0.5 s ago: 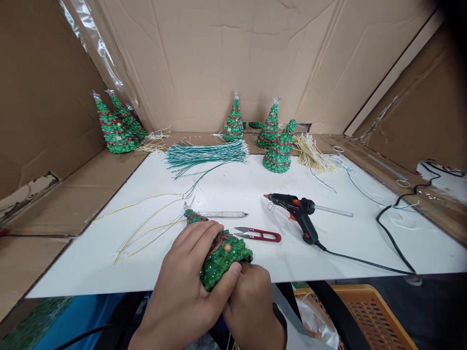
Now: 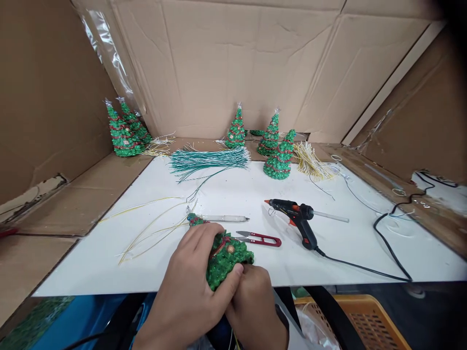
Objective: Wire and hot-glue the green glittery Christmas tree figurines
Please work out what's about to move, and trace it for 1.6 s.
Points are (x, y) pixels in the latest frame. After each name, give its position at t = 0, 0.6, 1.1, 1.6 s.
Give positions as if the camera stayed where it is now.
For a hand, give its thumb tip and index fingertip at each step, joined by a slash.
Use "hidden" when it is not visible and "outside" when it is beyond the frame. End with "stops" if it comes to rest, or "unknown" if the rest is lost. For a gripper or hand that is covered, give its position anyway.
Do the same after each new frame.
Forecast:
left hand: (231, 256)/(229, 234) (236, 259)/(232, 244) (233, 266)/(230, 248) (234, 265)/(230, 251)
right hand: (220, 273)/(216, 289) (227, 273)/(217, 289) (230, 272)/(217, 287) (226, 275)/(216, 290)

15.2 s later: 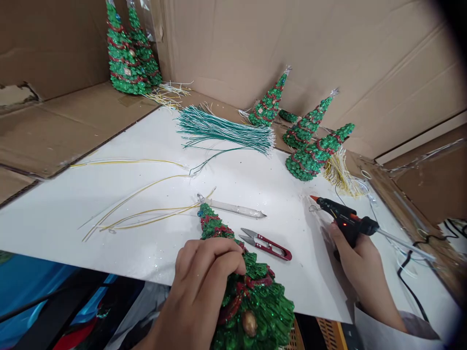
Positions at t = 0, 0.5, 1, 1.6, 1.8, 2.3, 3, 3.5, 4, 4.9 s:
green glittery Christmas tree figurine: (244, 287) (245, 288) (254, 293) (237, 240) (232, 233) (223, 232) stops
white pointed pen-like tool: (237, 209) (237, 209) (237, 209) (237, 209) (237, 209) (237, 209) (380, 280) (361, 287) (354, 280) (338, 291)
left hand: (247, 329)/(246, 277) (240, 330)/(244, 279) (249, 324)/(258, 306) (242, 307)/(198, 195) (238, 295)/(203, 193) (225, 278)/(191, 198) (225, 276)/(193, 209) (223, 279)/(191, 212) (224, 279)/(192, 212) (225, 281)/(190, 209)

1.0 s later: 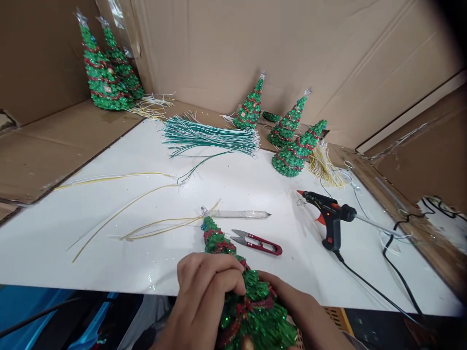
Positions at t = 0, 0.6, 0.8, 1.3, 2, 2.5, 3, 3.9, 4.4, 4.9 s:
green glittery Christmas tree figurine: (244, 292) (224, 243) (218, 237) (210, 237) stops
white pointed pen-like tool: (243, 214) (243, 214) (243, 214) (243, 214) (334, 265) (317, 272) (313, 267) (287, 278) (303, 264) (304, 253)
left hand: (241, 323)/(246, 304) (234, 307)/(182, 205) (230, 296)/(188, 203) (217, 282)/(175, 209) (218, 280)/(177, 219) (217, 282)/(176, 222) (217, 283)/(176, 222) (218, 284)/(175, 219) (225, 288)/(190, 223) (226, 287)/(188, 224)
right hand: outside/(248, 275) (249, 311)/(248, 242) (231, 309)/(241, 241) (259, 219)/(248, 210) (278, 265)/(268, 263) (258, 266)/(248, 264) (255, 264)/(246, 266) (259, 271)/(254, 268) (236, 267)/(235, 268) (235, 262)/(237, 266)

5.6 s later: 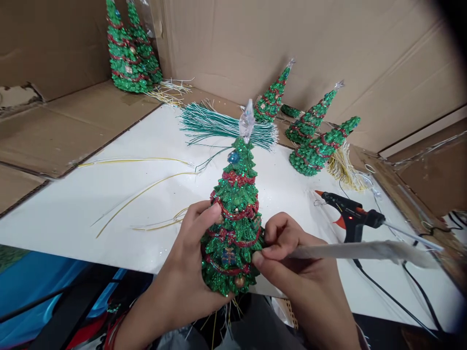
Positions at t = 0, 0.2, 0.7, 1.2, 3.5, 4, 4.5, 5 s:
green glittery Christmas tree figurine: (233, 224) (233, 222) (231, 224) (234, 222) (254, 215) (224, 223) (224, 255) (230, 245)
white pointed pen-like tool: (358, 251) (363, 268) (359, 283) (356, 285) (320, 237) (281, 218) (306, 222) (306, 222)
right hand: (251, 253)/(270, 270) (252, 248)/(277, 276) (253, 248)/(278, 279) (252, 249)/(273, 281) (253, 271)/(285, 266) (279, 221)/(286, 208) (231, 319)/(242, 218) (195, 307)/(258, 233)

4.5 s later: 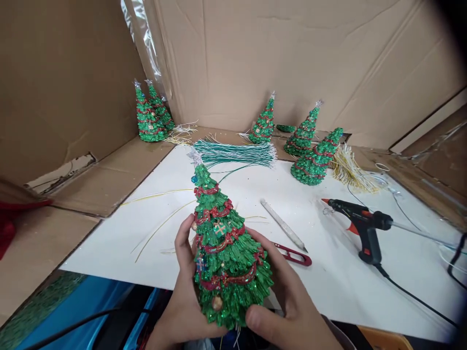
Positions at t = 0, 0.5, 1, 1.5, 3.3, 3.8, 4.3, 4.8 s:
green glittery Christmas tree figurine: (225, 255) (228, 248) (239, 239) (251, 251) (255, 247) (255, 247) (255, 247) (254, 241)
yellow and white wire pair: (254, 218) (254, 218) (254, 218) (254, 218) hidden (357, 292) (387, 327) (318, 292)
left hand: (253, 332)/(188, 217) (235, 306)/(220, 218) (250, 279)/(220, 214) (179, 225)/(178, 220) unknown
right hand: (245, 317)/(249, 233) (218, 314)/(259, 243) (240, 279)/(263, 241) (243, 281)/(278, 236) unknown

